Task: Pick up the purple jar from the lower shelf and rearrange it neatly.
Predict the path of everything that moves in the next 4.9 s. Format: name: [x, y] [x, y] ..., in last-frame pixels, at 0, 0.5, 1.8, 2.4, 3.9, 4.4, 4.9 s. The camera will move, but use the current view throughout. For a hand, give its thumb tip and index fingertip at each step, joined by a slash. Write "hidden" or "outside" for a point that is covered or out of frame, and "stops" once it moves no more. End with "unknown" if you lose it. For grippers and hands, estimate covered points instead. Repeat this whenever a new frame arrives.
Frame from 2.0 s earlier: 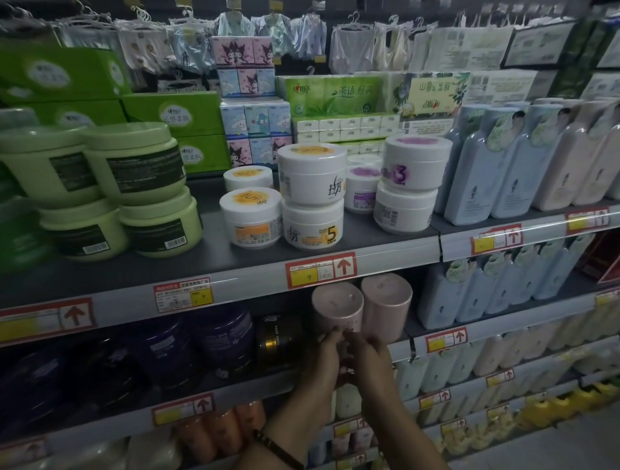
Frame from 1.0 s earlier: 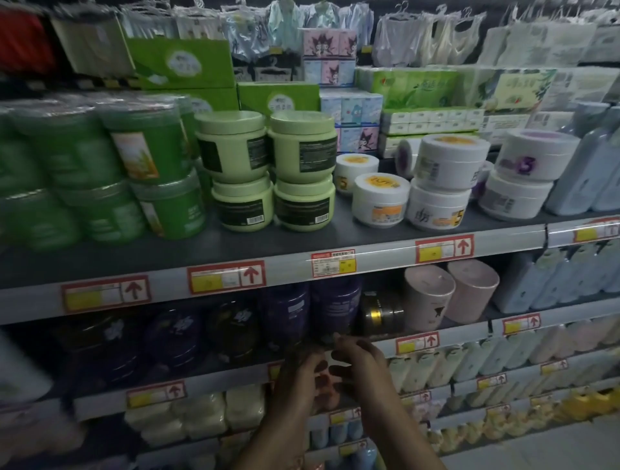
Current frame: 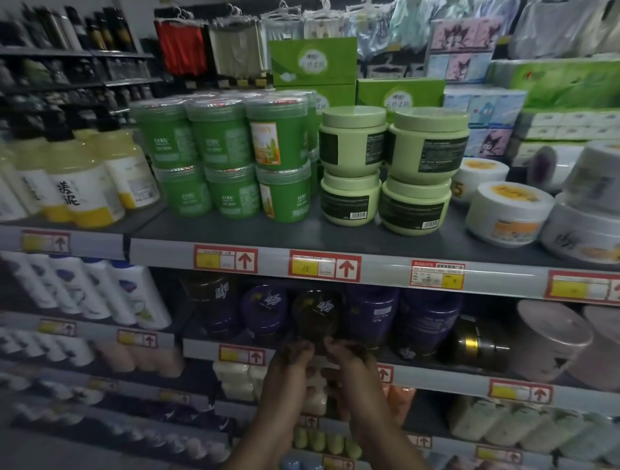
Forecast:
purple jar: [372, 308] [372, 308] [363, 303] [312, 298] [261, 298] [254, 296] [253, 294]
left hand: [309, 344]/[316, 342] [346, 294]/[341, 281] [356, 290]/[338, 264] [306, 291]/[290, 270] [272, 340]/[241, 298] unknown
right hand: [323, 337]/[323, 340] [370, 297]/[376, 316] [372, 301]/[366, 307] [321, 295]/[321, 302] [253, 318]/[262, 306] [234, 318]/[245, 299] [244, 322]/[248, 312]

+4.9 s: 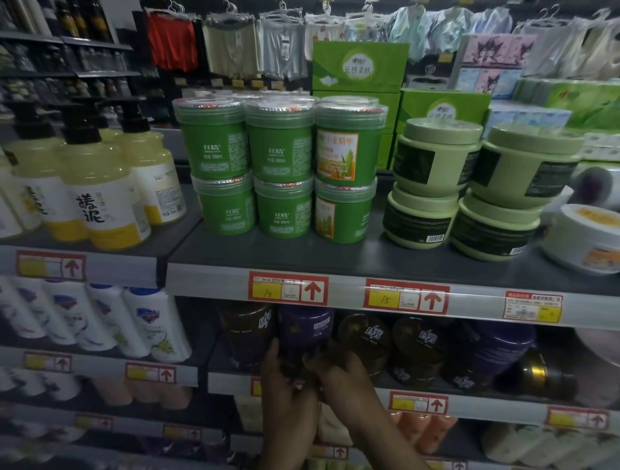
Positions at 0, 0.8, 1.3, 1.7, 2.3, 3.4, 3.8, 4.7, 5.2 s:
brown jar with white lettering: [246, 319] [240, 316] [242, 315] [238, 316] [230, 345] [361, 359] [376, 350] [370, 337] [370, 334]
left hand: [309, 369]/[279, 333] [269, 326]/[228, 288] [269, 328]/[232, 292] [267, 330]/[227, 292] [263, 365]/[215, 324] [404, 392]/[343, 336] [421, 378]/[358, 319] [401, 402]/[355, 342] [404, 393]/[348, 329]
right hand: [303, 360]/[299, 346] [246, 358]/[243, 332] [250, 357]/[244, 330] [250, 357]/[245, 333] [248, 360]/[250, 357] [379, 370]/[377, 357] [400, 359]/[396, 349] [390, 338]/[397, 338] [395, 353]/[383, 339]

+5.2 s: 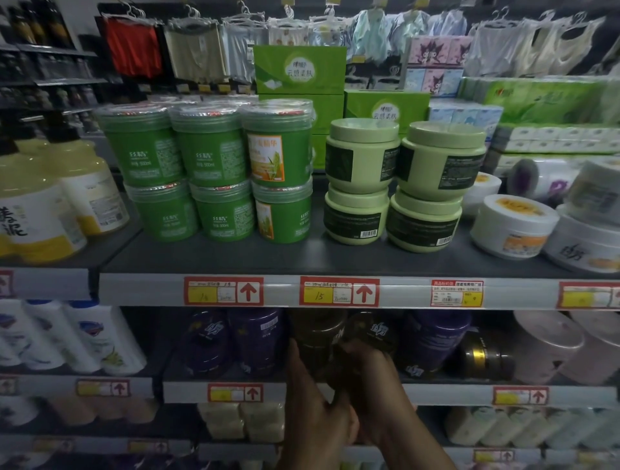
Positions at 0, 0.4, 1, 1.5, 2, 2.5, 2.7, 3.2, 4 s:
purple jar: [439, 331] [439, 331] [439, 331] [439, 331] [439, 331] [437, 327] [436, 324] [440, 324] [439, 357]
left hand: [348, 386]/[293, 328] [351, 377]/[294, 328] [351, 370]/[297, 327] [357, 395]/[328, 352] [418, 386]/[401, 347] [477, 355]/[412, 298] [477, 351]/[417, 298] [490, 344]/[416, 291] [497, 404]/[423, 328]
right hand: [335, 347]/[329, 335] [340, 347]/[326, 335] [331, 352]/[324, 336] [360, 358]/[352, 350] [425, 367]/[425, 359] [466, 354]/[464, 343] [470, 359]/[463, 346] [475, 365]/[465, 352] [462, 364]/[454, 363]

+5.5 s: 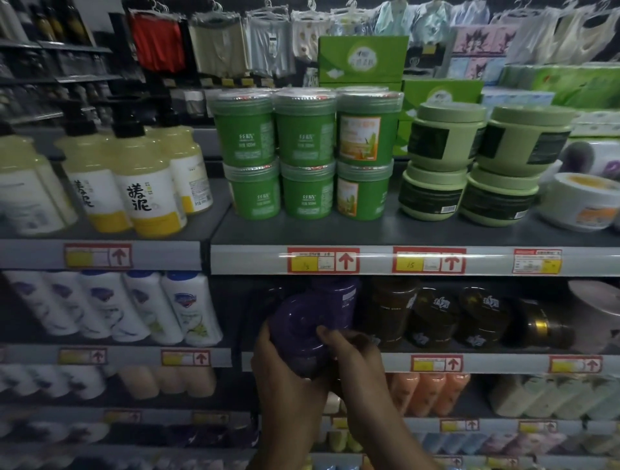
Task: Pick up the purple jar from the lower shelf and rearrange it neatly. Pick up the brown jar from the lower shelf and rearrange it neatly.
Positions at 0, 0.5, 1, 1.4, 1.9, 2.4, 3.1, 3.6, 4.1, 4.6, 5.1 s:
purple jar: [304, 332] [265, 308] [269, 298] [272, 297] stops
left hand: [345, 363]/[282, 315] [298, 328]/[249, 291] [297, 315]/[253, 276] [300, 314]/[256, 277] [300, 310]/[257, 276] [304, 305]/[255, 274] [300, 321]/[242, 282] [361, 346]/[331, 315] [473, 364]/[462, 329] [547, 364]/[539, 325] [577, 364]/[536, 319]
right hand: [315, 332]/[319, 329] [272, 325]/[278, 319] [270, 335]/[273, 326] [268, 334]/[276, 322] [268, 332]/[280, 311] [269, 334]/[285, 306] [292, 342]/[302, 322] [371, 340]/[372, 326] [470, 343]/[470, 332] [552, 343]/[552, 335] [571, 346]/[575, 321]

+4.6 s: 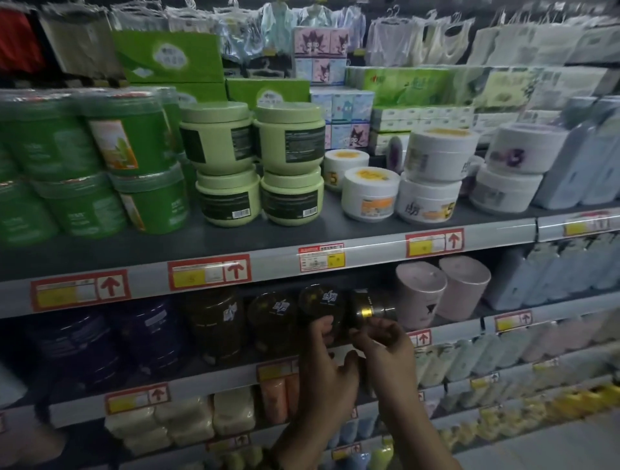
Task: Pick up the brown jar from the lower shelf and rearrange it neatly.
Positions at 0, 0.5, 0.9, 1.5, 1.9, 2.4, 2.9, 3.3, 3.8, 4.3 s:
brown jar with gold band: [373, 307] [375, 310] [373, 309] [382, 310] [383, 297] [327, 296] [286, 302] [273, 304] stops
left hand: [349, 355]/[338, 318] [386, 346]/[357, 308] [383, 347]/[357, 310] [391, 350]/[361, 307] [388, 357]/[364, 295] [335, 343]/[307, 289] [298, 349]/[261, 294] [285, 346]/[249, 294] [282, 339]/[250, 298] [279, 339]/[252, 301]
right hand: [350, 334]/[362, 323] [387, 329]/[387, 305] [382, 328]/[378, 310] [387, 334]/[395, 307] [389, 330]/[402, 292] [340, 332]/[343, 288] [298, 335]/[301, 290] [282, 335]/[285, 288] [282, 329]/[288, 292] [285, 331]/[287, 296]

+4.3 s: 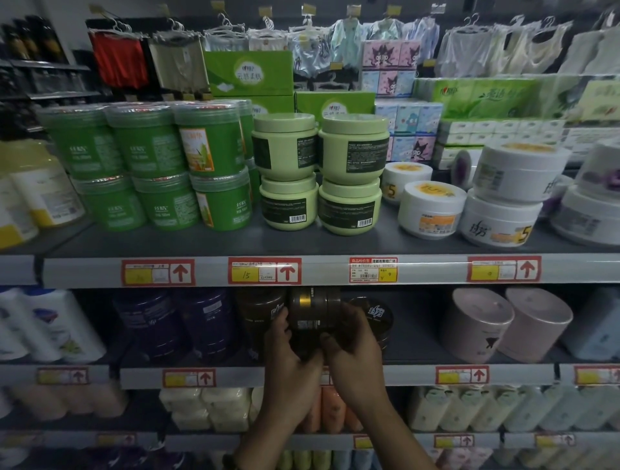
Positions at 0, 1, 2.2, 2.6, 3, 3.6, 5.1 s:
purple jar: [146, 312] [146, 312] [146, 312] [146, 312] [145, 311] [142, 309] [133, 314]
left hand: [320, 346]/[298, 304] [292, 354]/[271, 317] [126, 353]/[101, 323] [140, 341]/[103, 311] [156, 317]/[119, 283] [153, 318]/[114, 285] [90, 308]/[96, 304]
right hand: [327, 339]/[333, 304] [308, 344]/[321, 327] [150, 348]/[166, 334] [144, 348]/[162, 330] [136, 348]/[157, 335] [147, 352]/[158, 336] [123, 331]/[140, 308]

